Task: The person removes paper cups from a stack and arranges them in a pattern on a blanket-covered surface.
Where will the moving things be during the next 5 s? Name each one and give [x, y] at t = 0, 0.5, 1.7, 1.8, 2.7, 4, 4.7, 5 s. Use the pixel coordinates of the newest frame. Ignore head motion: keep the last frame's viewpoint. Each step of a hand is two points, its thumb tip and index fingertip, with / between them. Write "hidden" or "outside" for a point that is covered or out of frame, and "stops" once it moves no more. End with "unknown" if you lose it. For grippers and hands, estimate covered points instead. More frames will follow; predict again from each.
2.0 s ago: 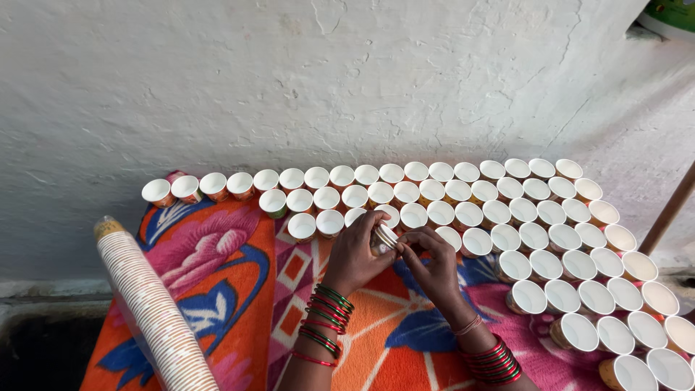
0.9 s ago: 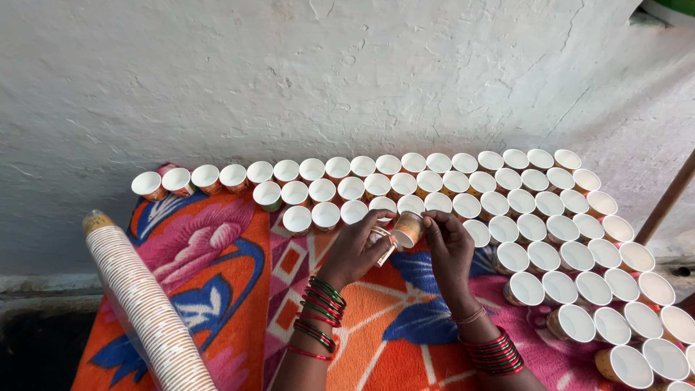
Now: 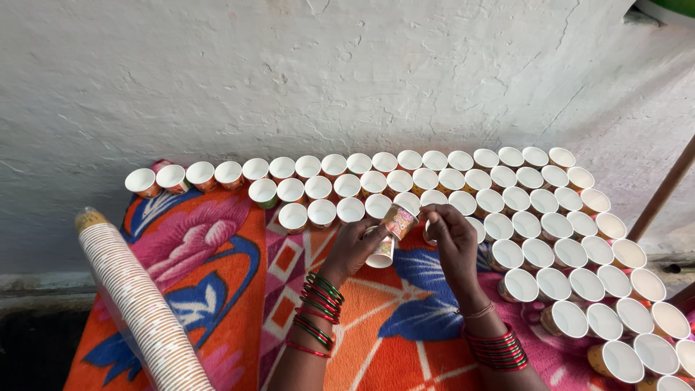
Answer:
pink printed paper cup: [401, 217] [425, 207] [404, 236] stops
yellow printed paper cup: hidden hidden hidden hidden hidden [387, 233] [404, 212] [401, 215]
cream and brown printed paper cup: [379, 249] [372, 240] [364, 235] [364, 235] [365, 235] [381, 251] [346, 231] [333, 222]
left hand: [390, 226]/[390, 230] [383, 226]/[383, 225] [375, 220]/[374, 221] [375, 221]/[375, 222] [376, 222]/[375, 222] [398, 257]/[387, 202] [356, 224]/[354, 198] [339, 211]/[342, 194]
right hand: [432, 216]/[423, 211] [446, 215]/[447, 209] [416, 249]/[415, 242] [415, 250]/[414, 243] [420, 242]/[418, 232] [408, 243]/[406, 234] [422, 225]/[424, 216] [420, 225]/[421, 217]

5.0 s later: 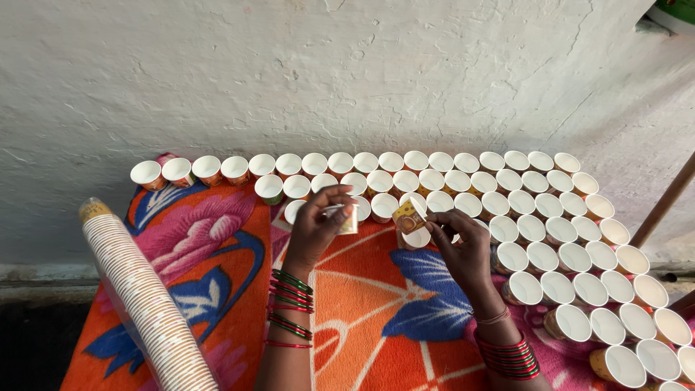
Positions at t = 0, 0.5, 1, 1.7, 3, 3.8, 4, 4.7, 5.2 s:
yellow printed paper cup: [409, 215] [378, 237] [376, 237] [379, 237] stops
cream and brown printed paper cup: [342, 219] [328, 213] [331, 214] [333, 214] [356, 224] [358, 226] [360, 228] [365, 232] [374, 240]
left hand: [349, 208]/[351, 192] [332, 201]/[332, 185] [336, 201]/[336, 187] [338, 202]/[337, 187] [370, 232]/[366, 200] [370, 238]/[373, 196] [371, 241]/[374, 199] [385, 248]/[375, 203] [382, 241]/[373, 201]
right hand: [428, 226]/[429, 218] [387, 254]/[387, 247] [385, 254]/[386, 248] [386, 254]/[387, 249] [391, 249]/[393, 245] [395, 251]/[397, 248] [395, 250]/[397, 248] [388, 251]/[385, 226] [395, 245]/[396, 238]

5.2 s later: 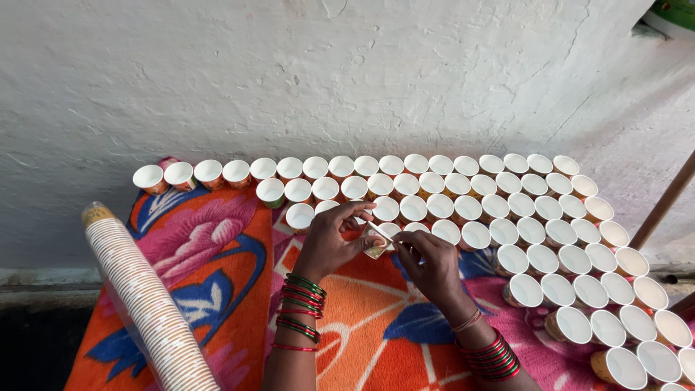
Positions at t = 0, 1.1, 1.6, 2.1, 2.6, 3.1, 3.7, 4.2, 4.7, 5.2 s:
cream and brown printed paper cup: [376, 241] [383, 230] [381, 233] [351, 257] stops
green paper cup: [270, 193] [270, 193] [270, 193] [269, 190] [239, 193] stops
left hand: [383, 242]/[375, 202] [360, 213]/[356, 196] [265, 209]/[253, 196] [270, 202]/[263, 196] [243, 206]/[234, 199] [242, 206]/[232, 199] [241, 208]/[231, 199] [241, 211]/[227, 197] [279, 202]/[277, 188] [283, 201]/[283, 195]
right hand: [397, 246]/[398, 239] [394, 249]/[397, 242] [393, 252]/[395, 244] [368, 275]/[367, 265] [365, 277]/[364, 268] stops

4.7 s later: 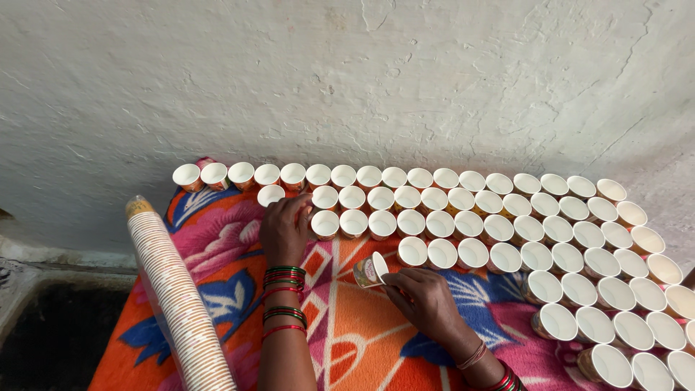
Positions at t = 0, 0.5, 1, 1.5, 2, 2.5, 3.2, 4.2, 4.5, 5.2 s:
orange and yellow paper cup: [324, 199] [320, 197] [302, 196] stops
red and orange paper cup: [352, 199] [352, 199] [352, 199] [352, 199] [352, 199] [352, 198] [335, 197] [331, 198] stops
left hand: [309, 208]/[308, 194] [313, 207]/[314, 200] [294, 207]/[295, 200] [292, 206]/[292, 201] [288, 206]/[288, 197] [351, 207]/[345, 196] [329, 205]/[326, 196] [340, 208]/[321, 204] stops

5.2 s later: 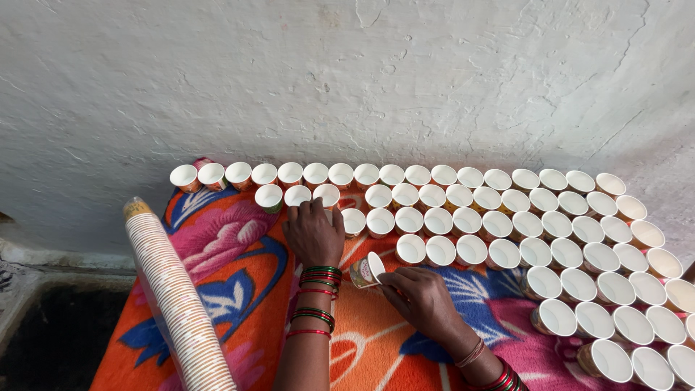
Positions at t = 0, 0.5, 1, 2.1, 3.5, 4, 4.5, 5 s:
yellow printed paper cup: [410, 250] [410, 250] [410, 250] [406, 248] [355, 195] stops
cream and brown printed paper cup: [367, 270] [367, 270] [368, 273] [363, 303] stops
left hand: [336, 208]/[318, 204] [335, 206]/[316, 203] [336, 202]/[321, 200] [400, 263]/[396, 255] [360, 206]/[356, 203] [356, 204]/[353, 203] [332, 201]/[334, 190] [339, 211]/[349, 198]
right hand: [385, 292]/[383, 281] [385, 292]/[383, 281] [382, 294]/[382, 283] [377, 324]/[372, 310] stops

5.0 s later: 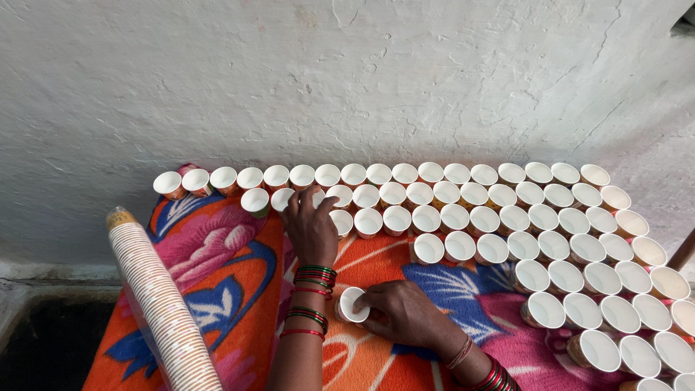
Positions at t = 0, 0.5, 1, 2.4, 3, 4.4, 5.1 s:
cream and brown printed paper cup: [353, 305] [353, 305] [352, 303] [396, 248] stops
left hand: [324, 213]/[334, 200] [329, 210]/[334, 207] [330, 212]/[332, 200] [342, 208]/[344, 197] [343, 208]/[345, 197] [341, 207]/[343, 196] [344, 211]/[353, 199]
right hand: [367, 325]/[362, 310] [367, 325]/[362, 310] [369, 324]/[362, 309] [393, 268]/[394, 261] [395, 266]/[394, 261] [359, 321]/[362, 314] [360, 320]/[360, 313]

